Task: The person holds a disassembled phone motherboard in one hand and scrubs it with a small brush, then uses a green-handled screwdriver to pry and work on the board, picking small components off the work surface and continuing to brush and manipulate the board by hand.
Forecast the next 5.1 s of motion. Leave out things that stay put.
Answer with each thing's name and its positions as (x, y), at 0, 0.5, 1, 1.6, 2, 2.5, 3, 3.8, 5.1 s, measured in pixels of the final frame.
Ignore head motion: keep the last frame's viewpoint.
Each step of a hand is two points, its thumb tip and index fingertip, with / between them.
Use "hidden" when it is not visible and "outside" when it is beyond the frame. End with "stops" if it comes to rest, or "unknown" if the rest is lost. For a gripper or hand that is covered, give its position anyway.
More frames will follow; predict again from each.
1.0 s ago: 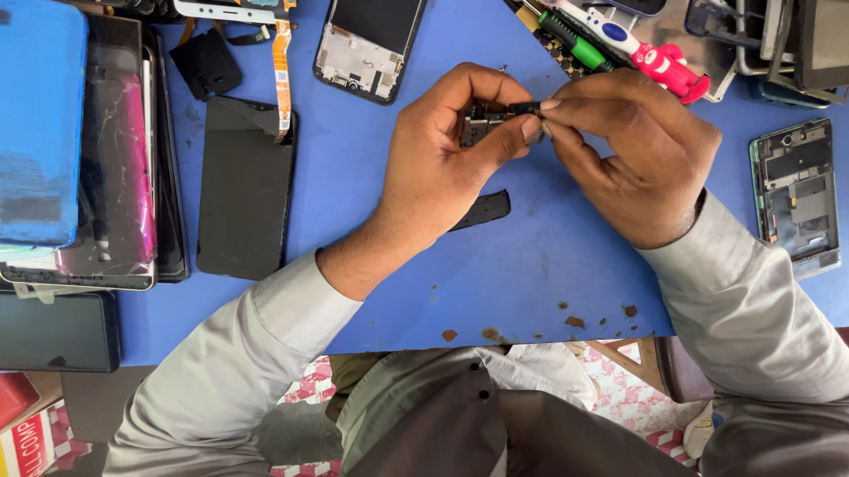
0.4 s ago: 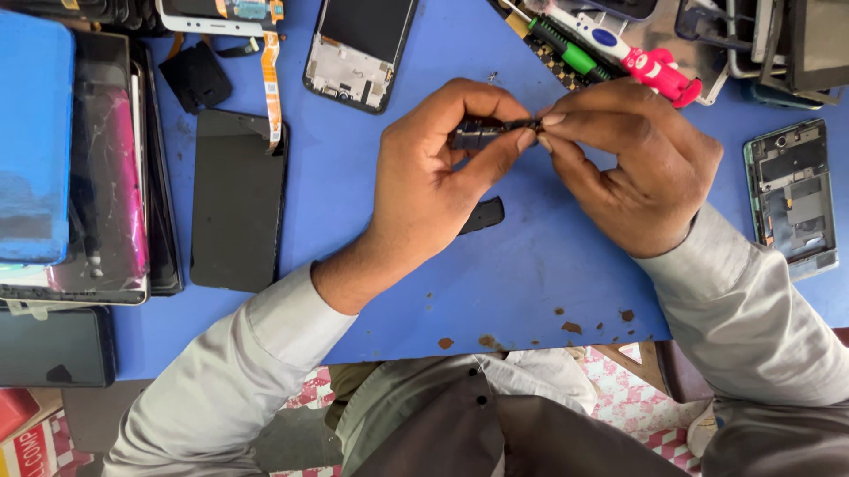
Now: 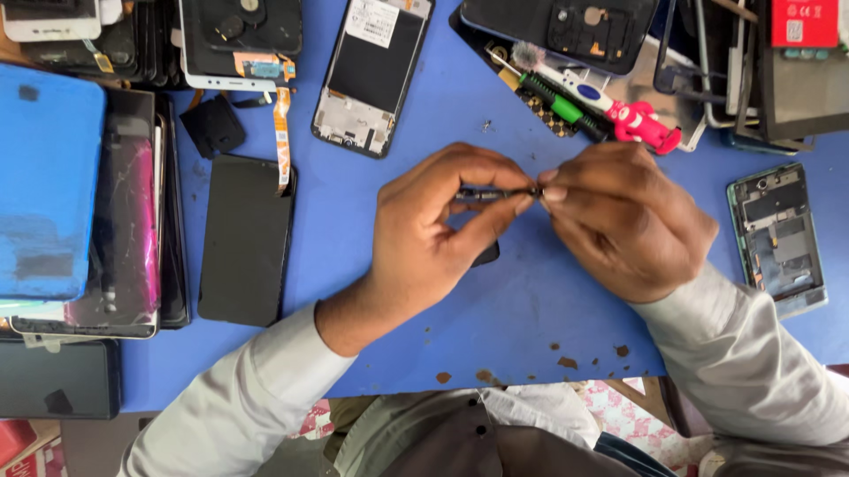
small phone motherboard: (497, 195) (534, 234) (536, 238) (536, 244) (536, 245) (512, 240) (500, 224) (505, 185) (505, 172)
left hand: (522, 198)/(520, 179) (536, 231)/(530, 210) (541, 238)/(534, 218) (541, 242)/(531, 225) (540, 243)/(530, 229) (528, 236)/(523, 222) (523, 224)/(520, 203) (522, 187)/(507, 168) (514, 165)/(503, 153)
right hand: (537, 185)/(559, 188) (549, 232)/(573, 230) (546, 238)/(571, 232) (548, 251)/(569, 240) (548, 251)/(569, 240) (541, 238)/(559, 231) (524, 223)/(548, 195) (542, 189)/(551, 170) (560, 197)/(550, 160)

